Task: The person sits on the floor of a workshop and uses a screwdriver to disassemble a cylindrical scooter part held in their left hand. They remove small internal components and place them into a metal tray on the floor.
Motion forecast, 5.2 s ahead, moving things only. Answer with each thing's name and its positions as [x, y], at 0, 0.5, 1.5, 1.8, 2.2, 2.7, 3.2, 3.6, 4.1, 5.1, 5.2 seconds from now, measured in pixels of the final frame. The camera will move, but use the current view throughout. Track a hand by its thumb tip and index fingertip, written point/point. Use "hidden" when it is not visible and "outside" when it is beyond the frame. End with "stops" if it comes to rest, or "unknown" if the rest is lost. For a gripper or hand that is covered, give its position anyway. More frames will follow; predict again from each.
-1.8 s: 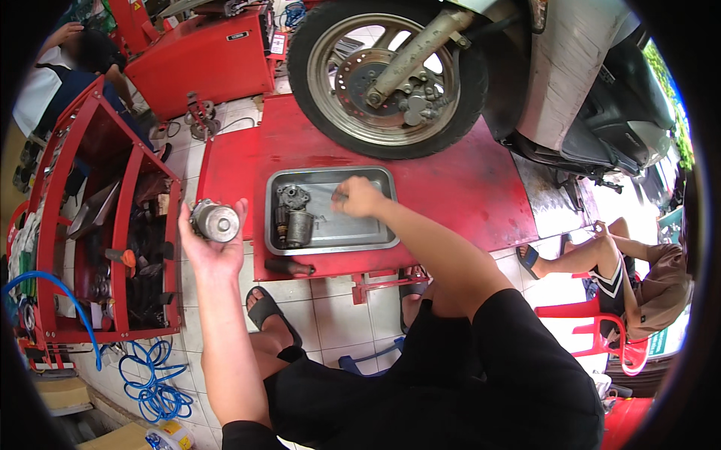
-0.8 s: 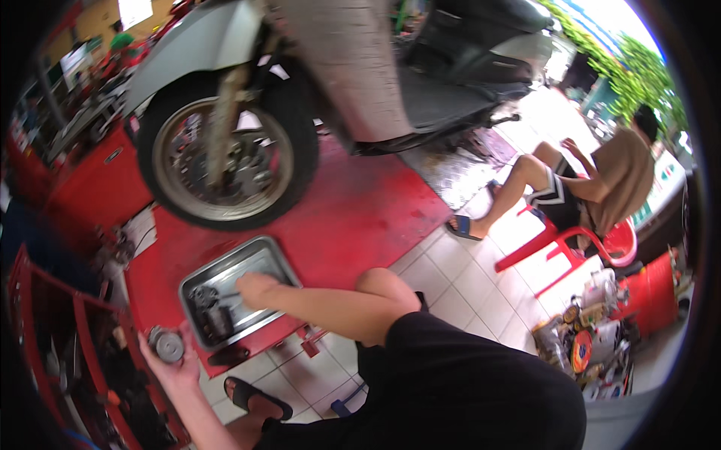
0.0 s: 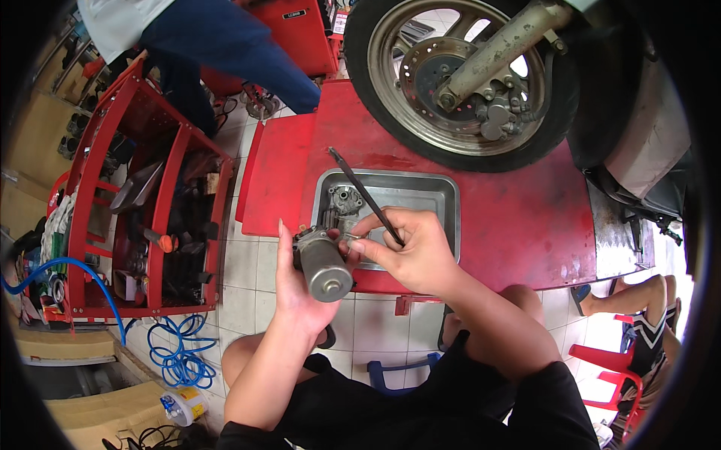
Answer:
cylindrical metal starter motor: [322, 264] [362, 273] [359, 261] [357, 256] [354, 255] [350, 254] [350, 261] [359, 255] [348, 252] stops
long black screwdriver shaft: [367, 198] [352, 212] [372, 299] [372, 294] [369, 295] [366, 295] [364, 299] [369, 293] [367, 287] [367, 296] [370, 292]
left hand: [278, 223]/[331, 234] [319, 242]/[360, 244] [322, 237]/[368, 246] [321, 237]/[366, 248] [320, 237]/[361, 247] [311, 232]/[354, 237] [325, 236]/[364, 238] [322, 236]/[363, 240] [313, 234]/[353, 231] [308, 237]/[353, 235] [315, 233]/[356, 234]
right hand: [360, 245]/[362, 237] [366, 264]/[367, 252] [369, 285]/[360, 276] [371, 283]/[361, 273] [369, 284]/[363, 277] [370, 282]/[365, 278] [371, 279]/[360, 271] [373, 276]/[357, 272] [353, 274]/[367, 264] stops

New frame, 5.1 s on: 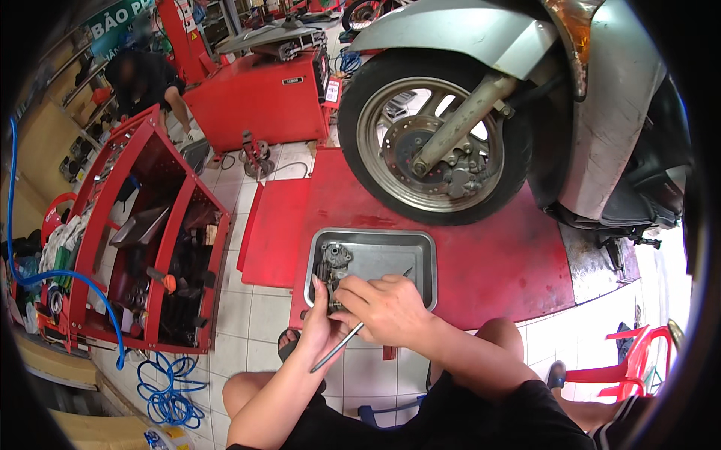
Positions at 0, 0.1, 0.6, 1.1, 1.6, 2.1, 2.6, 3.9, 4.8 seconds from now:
cylindrical metal starter motor: [338, 298] [340, 294] [341, 292] [345, 291] [354, 291] [327, 273] [339, 278] [354, 290] [361, 301]
long black screwdriver shaft: [359, 326] [362, 323] [362, 319] [363, 318] [371, 304] [430, 255] [430, 254] [400, 293] [402, 278]
left hand: [309, 279]/[347, 279] [315, 276]/[349, 278] [318, 276]/[348, 279] [321, 275]/[352, 277] [315, 273]/[351, 278] [279, 263]/[330, 253] [293, 265]/[337, 259] [309, 271]/[352, 270] [323, 284]/[371, 284]
right hand: [347, 311]/[354, 302] [348, 311]/[355, 301] [349, 308]/[355, 298] [351, 308]/[355, 298] [363, 291]/[371, 266] [437, 253]/[408, 229] [429, 252]/[420, 251] [391, 301]/[386, 289] [384, 294]/[382, 246]

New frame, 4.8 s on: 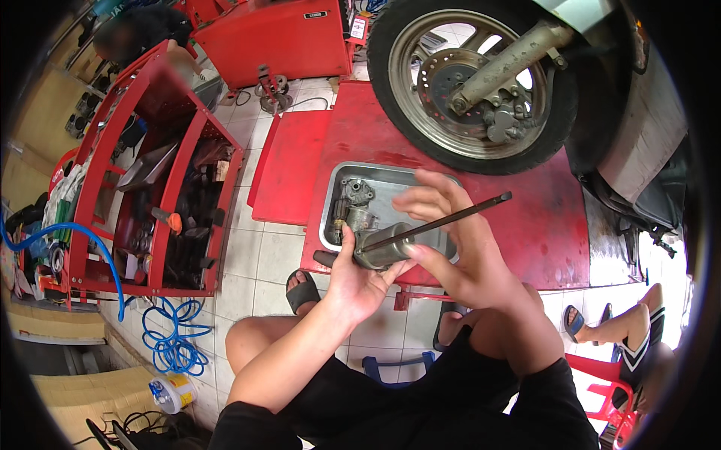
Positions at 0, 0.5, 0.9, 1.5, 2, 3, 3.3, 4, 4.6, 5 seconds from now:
cylindrical metal starter motor: [382, 246] [381, 244] [382, 243] [377, 245] [379, 244] [380, 246] [389, 255] stops
long black screwdriver shaft: [437, 223] [437, 223] [432, 228] [430, 241] [442, 234] [448, 276] [455, 254] [449, 250] [437, 218] [442, 243]
left hand: [341, 225]/[393, 228] [339, 222]/[392, 225] [340, 220]/[390, 224] [340, 223]/[385, 224] [342, 220]/[386, 222] [348, 220]/[392, 232] [355, 224]/[396, 235] [351, 228]/[395, 240] stops
right hand: [414, 240]/[416, 182] [423, 236]/[426, 183] [425, 243]/[415, 199] [419, 251]/[410, 221] [415, 246]/[411, 201] [427, 301]/[417, 283] [457, 282]/[448, 272] [421, 268]/[418, 256] [430, 230]/[428, 172] [444, 242]/[441, 249]

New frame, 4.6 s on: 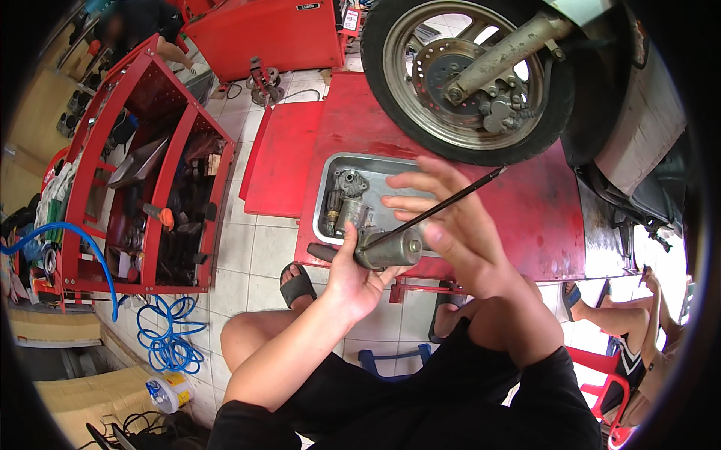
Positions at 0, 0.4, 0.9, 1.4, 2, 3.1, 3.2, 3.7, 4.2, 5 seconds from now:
cylindrical metal starter motor: [389, 247] [384, 246] [381, 245] [311, 206] [316, 210] [338, 223] [344, 222] [356, 222] [367, 226] [351, 222]
long black screwdriver shaft: [435, 208] [440, 234] [440, 238] [486, 179] [414, 222] [445, 229] [433, 243] [412, 244] hidden hidden
small metal screw: hidden hidden hidden hidden hidden [388, 219] [377, 235] hidden hidden hidden
left hand: [344, 221]/[388, 223] [344, 220]/[393, 227] [334, 223]/[385, 226] [267, 197]/[315, 187] [268, 198]/[316, 190] [287, 201]/[333, 188] [290, 198]/[339, 188] [308, 196]/[350, 186] [317, 199]/[357, 192] [311, 206]/[349, 194]
right hand: [428, 220]/[425, 161] [442, 233]/[439, 240] [446, 242]/[437, 237] [492, 152]/[475, 147] [371, 219]/[382, 210] [389, 230]/[396, 214] [385, 243]/[391, 228] [371, 253]/[382, 236] [373, 254]/[385, 241] [368, 253]/[382, 242]

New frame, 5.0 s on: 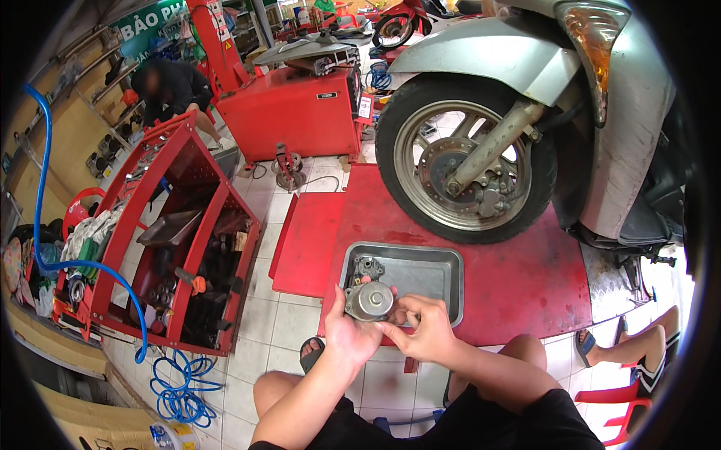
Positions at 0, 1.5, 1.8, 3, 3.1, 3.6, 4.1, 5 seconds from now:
cylindrical metal starter motor: [368, 301] [368, 298] [367, 299] [352, 288] [352, 290] [364, 294] [373, 301] [370, 300]
long black screwdriver shaft: hidden hidden hidden [426, 274] [430, 276] [436, 286] [419, 275] [422, 296]
left hand: [335, 288]/[367, 278] [332, 286]/[364, 275] [333, 285]/[365, 277] [316, 285]/[347, 272] [316, 286]/[348, 273] [329, 287]/[365, 276] [339, 293]/[370, 282] [336, 294]/[366, 282]
right hand: [383, 326]/[395, 317] [382, 325]/[393, 318] [384, 325]/[391, 316] [429, 258]/[414, 257] [435, 259]/[421, 252] [419, 296]/[416, 293] [403, 285]/[404, 257] [412, 306]/[405, 282]

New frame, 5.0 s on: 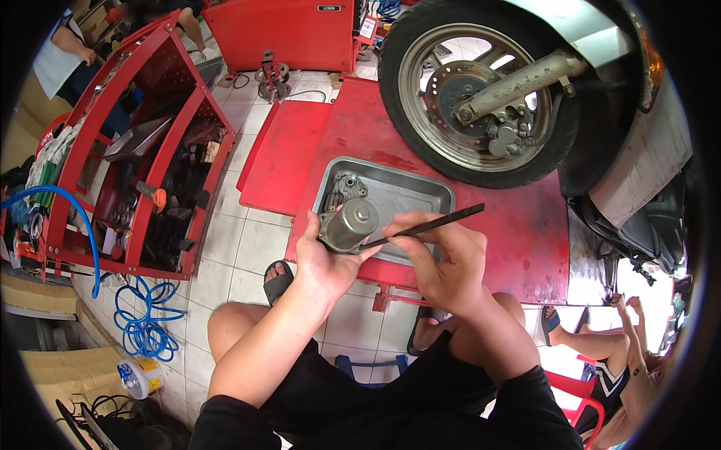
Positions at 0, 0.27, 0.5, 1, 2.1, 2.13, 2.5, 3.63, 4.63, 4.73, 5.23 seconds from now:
cylindrical metal starter motor: [349, 225] [349, 226] [351, 227] [351, 227] [342, 223] [342, 224] [345, 224] [348, 228] [365, 205] [393, 193] [432, 195]
long black screwdriver shaft: [422, 227] [423, 222] [422, 222] [429, 224] [419, 224] [419, 227] [424, 231] [424, 232] [419, 233] [445, 193] hidden
left hand: [311, 213]/[348, 202] [311, 214]/[348, 203] [312, 214]/[349, 203] [312, 215]/[350, 207] [303, 211]/[340, 203] [303, 211]/[340, 203] [305, 210]/[342, 203] [304, 208]/[340, 204] [336, 190]/[336, 154] [331, 174]/[317, 136] [308, 157]/[305, 145]
right hand: [407, 237]/[405, 206] [402, 230]/[411, 192] [412, 232]/[415, 200] [402, 226]/[410, 204] [404, 228]/[410, 215] [402, 230]/[409, 219] [411, 238]/[413, 207] [399, 235]/[401, 233] [390, 206]/[386, 225] [413, 190]/[417, 210] [428, 203]/[447, 202]

